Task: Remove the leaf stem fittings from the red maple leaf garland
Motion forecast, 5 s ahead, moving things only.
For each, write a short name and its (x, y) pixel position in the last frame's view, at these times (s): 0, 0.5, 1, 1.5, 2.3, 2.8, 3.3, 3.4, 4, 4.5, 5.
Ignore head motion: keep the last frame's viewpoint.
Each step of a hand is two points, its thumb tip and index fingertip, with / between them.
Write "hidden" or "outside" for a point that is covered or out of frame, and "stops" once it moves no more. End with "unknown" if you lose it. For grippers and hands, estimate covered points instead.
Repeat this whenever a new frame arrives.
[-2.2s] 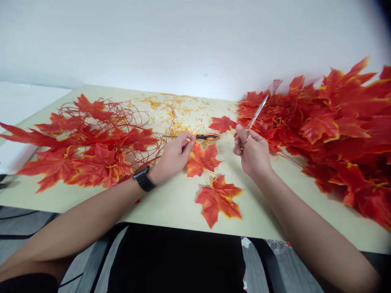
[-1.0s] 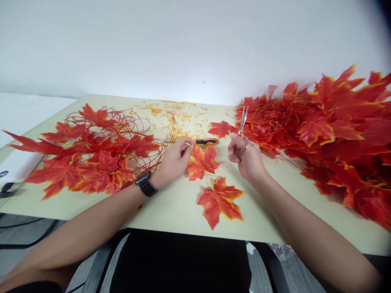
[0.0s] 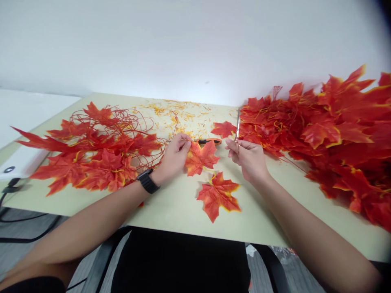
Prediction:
metal scissors: (237, 133) (221, 145) (208, 153) (208, 155) (208, 154) (207, 154) (223, 142) (219, 142) (230, 134) (228, 136) (226, 144)
red maple sprig with two leaves: (210, 176) (209, 176) (199, 182) (200, 185) (201, 188) (201, 189) (201, 187) (201, 186) (200, 166) (196, 169) (195, 170)
left hand: (190, 142)/(190, 143) (194, 141)/(191, 144) (197, 143)/(193, 146) (197, 146)/(196, 146) (199, 149)/(199, 149) (199, 148)/(198, 150) (199, 146)/(198, 148) (200, 146)/(198, 147) (202, 146)/(193, 139) (201, 144)/(195, 150) (199, 143)/(191, 151)
right hand: (225, 139)/(229, 151) (211, 153)/(229, 164) (207, 165)/(221, 167) (206, 166)/(220, 167) (209, 165)/(221, 168) (214, 165)/(222, 167) (215, 149)/(227, 161) (211, 152)/(222, 162) (220, 144)/(228, 154) (220, 144)/(230, 156) (216, 154)/(233, 160)

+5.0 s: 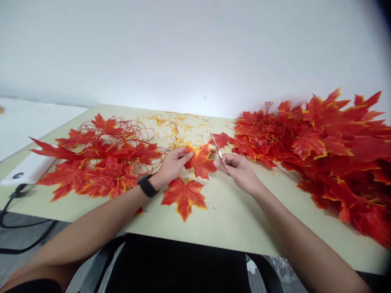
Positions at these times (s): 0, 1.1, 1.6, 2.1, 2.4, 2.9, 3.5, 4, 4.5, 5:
metal scissors: (220, 155) (206, 166) (205, 164) stops
red maple sprig with two leaves: (192, 178) (184, 186) (186, 186) (186, 185) (186, 186) (186, 186) (185, 187) (183, 189) stops
right hand: (211, 164)/(227, 170) (204, 173)/(216, 177) (203, 171)/(215, 177) (201, 172)/(211, 177) (200, 171)/(210, 177) (198, 170)/(208, 177) (197, 171)/(210, 178) (197, 171)/(210, 178) (197, 174)/(210, 179) (198, 173)/(213, 178)

